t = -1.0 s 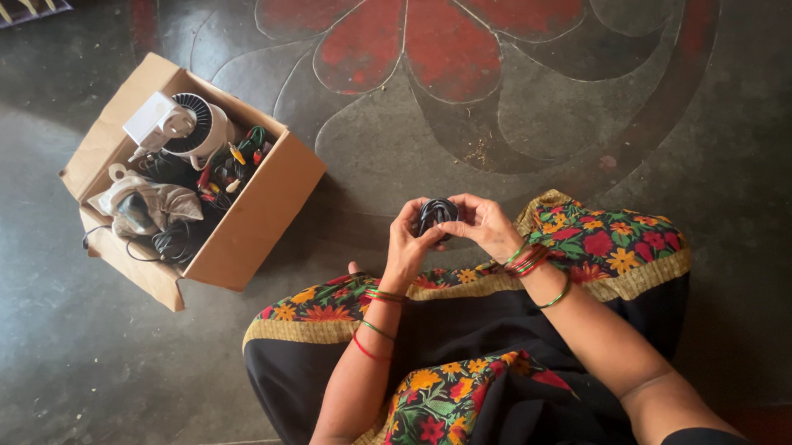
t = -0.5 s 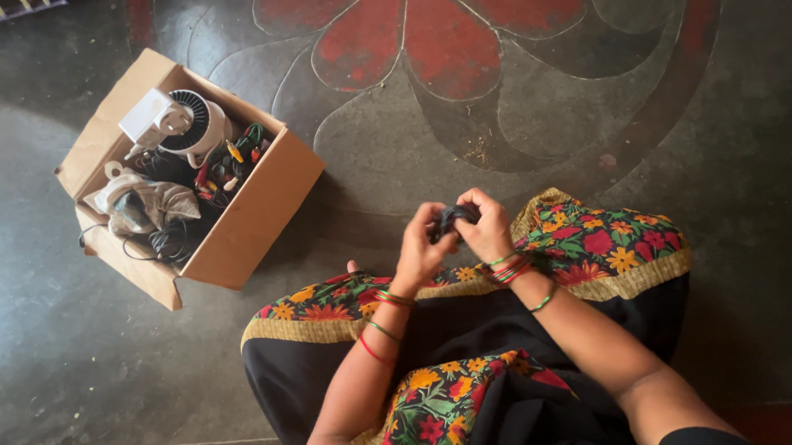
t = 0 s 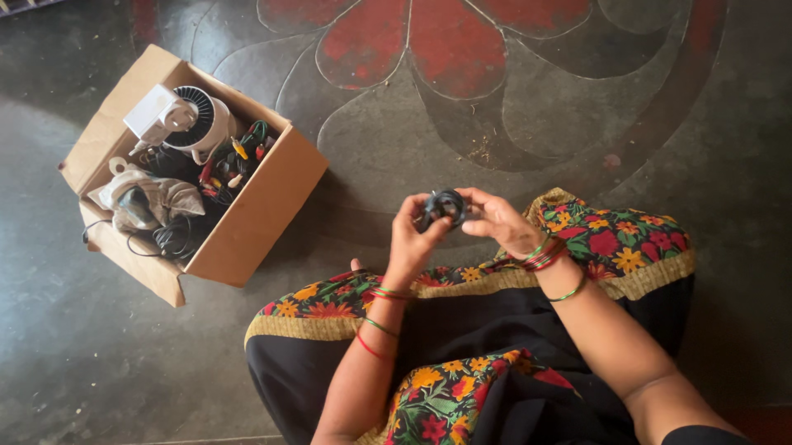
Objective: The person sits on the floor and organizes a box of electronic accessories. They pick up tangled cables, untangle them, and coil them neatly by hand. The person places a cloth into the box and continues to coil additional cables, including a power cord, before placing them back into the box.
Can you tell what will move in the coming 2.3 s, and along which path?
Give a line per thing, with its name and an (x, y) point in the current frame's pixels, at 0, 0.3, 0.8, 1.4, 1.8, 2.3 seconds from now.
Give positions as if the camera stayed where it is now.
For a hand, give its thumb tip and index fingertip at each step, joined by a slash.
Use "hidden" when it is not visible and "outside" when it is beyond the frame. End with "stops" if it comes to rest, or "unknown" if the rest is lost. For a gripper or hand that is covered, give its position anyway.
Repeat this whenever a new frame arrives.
left hand: (449, 217)/(438, 199) (441, 219)/(444, 206) (432, 213)/(431, 202) (406, 201)/(426, 200) (434, 213)/(437, 201) (425, 212)/(434, 202)
right hand: (466, 228)/(448, 197) (459, 223)/(442, 201) (473, 192)/(471, 185) (457, 217)/(448, 212) (452, 219)/(459, 212) (452, 218)/(453, 215)

